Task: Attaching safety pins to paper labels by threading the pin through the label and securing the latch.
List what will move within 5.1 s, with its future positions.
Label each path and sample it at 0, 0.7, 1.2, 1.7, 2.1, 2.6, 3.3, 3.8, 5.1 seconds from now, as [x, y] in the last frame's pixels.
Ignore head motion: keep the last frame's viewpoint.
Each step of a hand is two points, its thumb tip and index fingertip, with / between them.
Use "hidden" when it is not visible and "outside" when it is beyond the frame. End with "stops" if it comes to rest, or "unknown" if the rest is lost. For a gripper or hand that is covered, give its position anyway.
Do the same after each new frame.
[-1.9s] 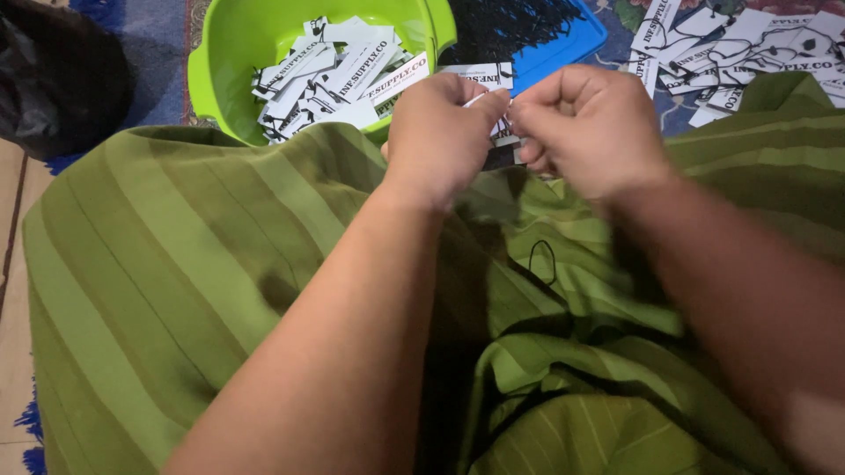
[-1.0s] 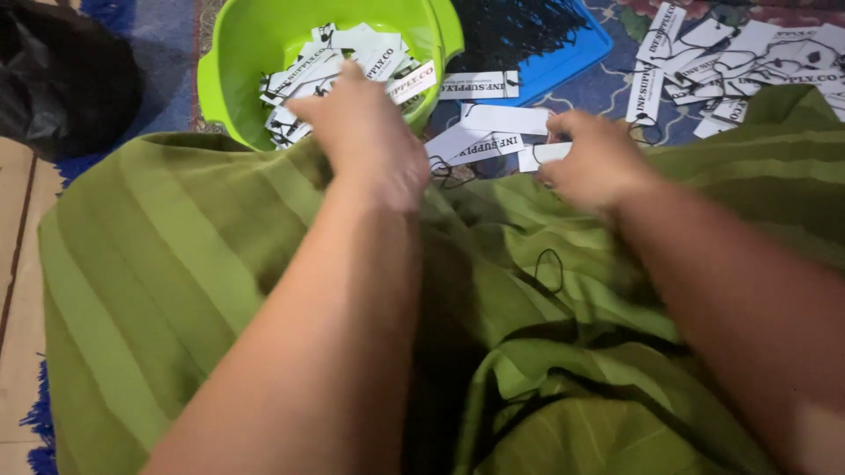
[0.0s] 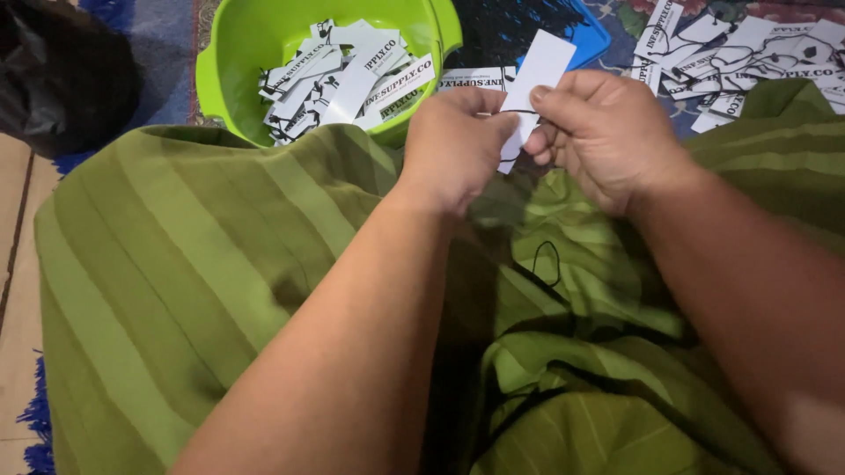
white paper label with black loop: [533, 98] [467, 56] [432, 46] [507, 67] [489, 90] [490, 95] [518, 146] [531, 123] [504, 99]
left hand: [508, 122]/[504, 108] [447, 86]/[456, 71] [433, 81]/[434, 67] [487, 97]/[411, 12] [482, 95]/[489, 90] [479, 107]/[481, 81] [503, 146]/[519, 135] [523, 118]/[529, 85] [490, 124]/[501, 122]
right hand: [542, 97]/[543, 109] [552, 90]/[545, 95] [533, 117]/[546, 78] [530, 115]/[517, 96] [548, 85]/[542, 89] [529, 110]/[527, 113] [547, 118]/[542, 123] [566, 90]/[559, 107] [525, 126]/[514, 118]

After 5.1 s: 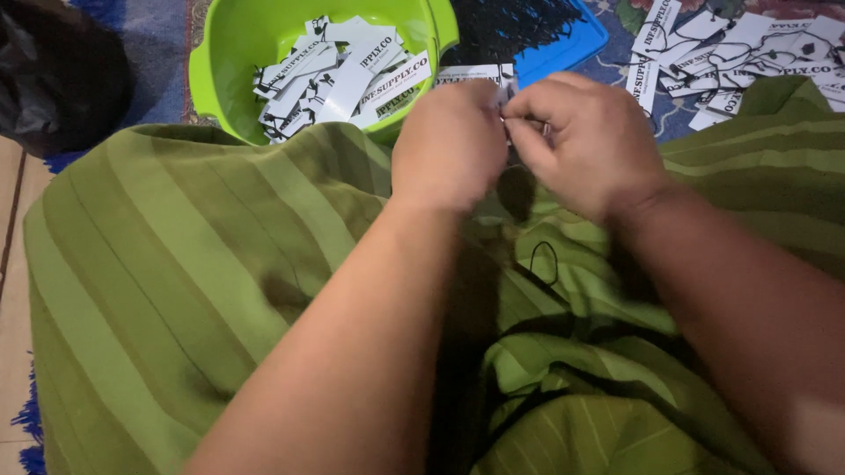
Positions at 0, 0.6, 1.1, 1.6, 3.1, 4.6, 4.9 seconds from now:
white paper label with black loop: [503, 98] [519, 156] [478, 98] [506, 148] [499, 133] [307, 113] [307, 113]
white paper label with black loop: hidden hidden hidden hidden hidden [506, 127] [488, 138]
left hand: [489, 123]/[500, 120] [496, 162]/[510, 161] [474, 120]/[476, 96] [478, 164]/[501, 148] [489, 93]/[488, 129] [486, 114]/[489, 118] [470, 121]/[472, 131]
right hand: [524, 125]/[513, 117] [535, 133]/[529, 138] [544, 95]/[543, 120] [520, 137]/[519, 130] [513, 122]/[518, 134] [530, 179]/[522, 150] [526, 174]/[528, 175]

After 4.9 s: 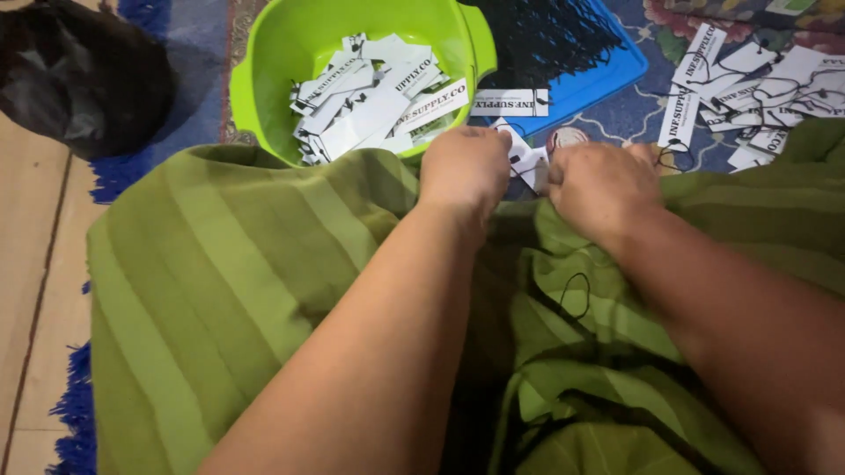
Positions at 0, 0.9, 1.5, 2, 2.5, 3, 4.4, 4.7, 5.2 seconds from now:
white paper label with black loop: [522, 154] [521, 152] [521, 151] [521, 151] [526, 153] [532, 155] [525, 152] [540, 167] [532, 154]
left hand: [506, 139]/[506, 147] [538, 165]/[538, 175] [509, 210]/[500, 206] [509, 204]/[502, 210] [500, 163]/[483, 170] [513, 145]/[517, 119] [528, 97]/[547, 129] [542, 123]/[546, 125] [531, 122]/[541, 101]
right hand: [556, 190]/[557, 190] [568, 129]/[560, 119] [651, 82]/[639, 80] [559, 171]/[559, 145] [553, 170]/[561, 166] [556, 139]/[561, 121] [577, 127]/[569, 118] [571, 123]/[579, 132] [579, 122]/[577, 115]

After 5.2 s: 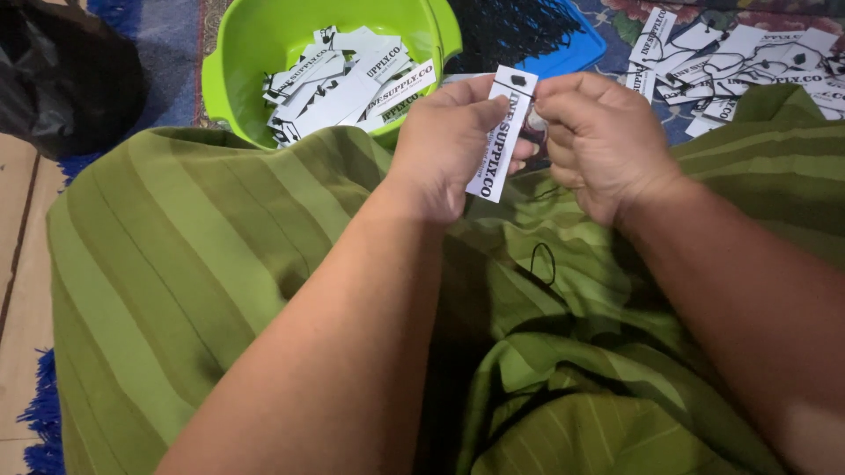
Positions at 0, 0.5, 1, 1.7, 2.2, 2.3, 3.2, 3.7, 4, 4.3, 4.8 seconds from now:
white paper label with black loop: [500, 135] [508, 173] [501, 160] [499, 185] [507, 151] [508, 155] [522, 189] [500, 170] hidden hidden hidden
left hand: [499, 104]/[508, 85] [526, 98]/[539, 130] [501, 107]/[515, 129] [519, 112]/[533, 141] [504, 95]/[508, 123] [527, 106]/[529, 137] [526, 104]/[540, 123] [504, 102]/[520, 122] [508, 144]/[512, 152] [479, 87]/[482, 93] [287, 73]/[295, 93]
right hand: [545, 103]/[542, 96] [531, 106]/[528, 111] [525, 111]/[528, 115] [520, 129]/[521, 125] [526, 121]/[530, 119] [525, 123]/[527, 122] [521, 130]/[521, 126] [528, 119]/[536, 126] [525, 124]/[526, 133] [533, 104]/[522, 95] [519, 183]/[485, 149]

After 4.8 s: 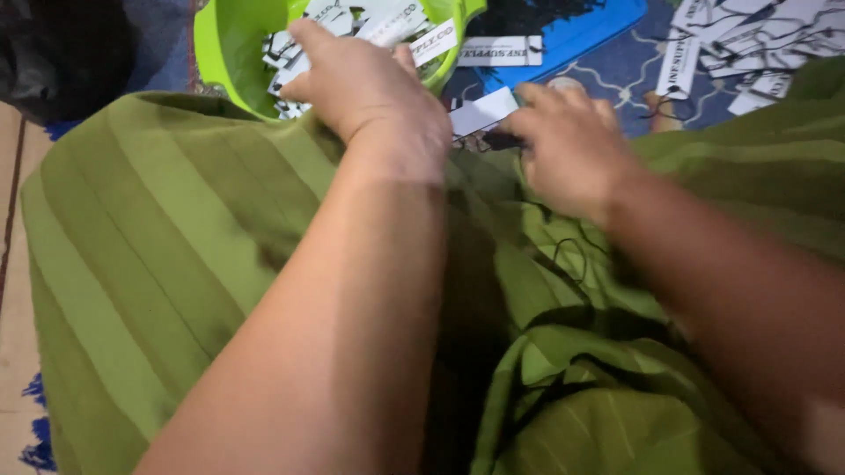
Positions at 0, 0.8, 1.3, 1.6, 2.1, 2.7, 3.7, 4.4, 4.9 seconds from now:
white paper label with black loop: hidden hidden [517, 63] [534, 64] [521, 78] [577, 66] [573, 80] [565, 105] [529, 99]
white paper label with black loop: [481, 113] [510, 111] [537, 109] [545, 153] [523, 167] stops
left hand: [292, 29]/[300, 54] [480, 111]/[510, 120] [477, 72]/[455, 43] [475, 52]/[470, 36] [501, 71]/[490, 60] [504, 76]/[509, 79] [499, 54]/[510, 70] [551, 47]/[566, 78] [504, 51]/[510, 68]
right hand: [540, 159]/[504, 122] [556, 187]/[499, 133] [563, 85]/[557, 78] [589, 85]/[577, 65] [571, 106]/[574, 51] [568, 78]/[574, 38] [577, 64]/[554, 54] [573, 76]/[552, 115] [559, 80]/[534, 62]

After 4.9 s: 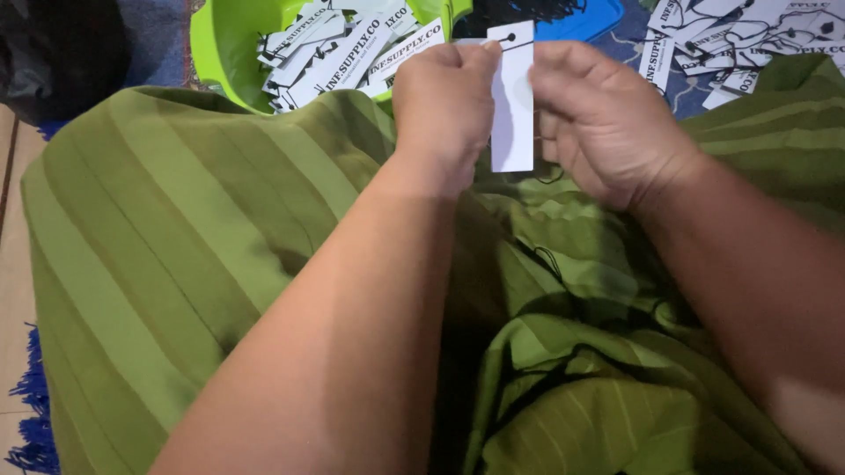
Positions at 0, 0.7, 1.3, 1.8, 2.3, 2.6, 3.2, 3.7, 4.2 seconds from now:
white paper label with black loop: [512, 96] [572, 88] [553, 88] [561, 98] [547, 92] [567, 74] [532, 92] [529, 110] [545, 115]
left hand: [487, 50]/[494, 68] [524, 42]/[521, 61] [507, 45]/[522, 53] [518, 37]/[516, 63] [495, 50]/[502, 56] [506, 48]/[514, 54] [516, 41]/[521, 44] [493, 66]/[496, 72] [499, 82]/[509, 70]
right hand: [540, 77]/[516, 61] [563, 56]/[552, 53] [555, 53]/[534, 57] [551, 74]/[526, 88] [536, 67]/[504, 100] [584, 19]/[520, 80] [553, 33]/[499, 124] [540, 87]/[526, 73] [535, 79]/[530, 89]

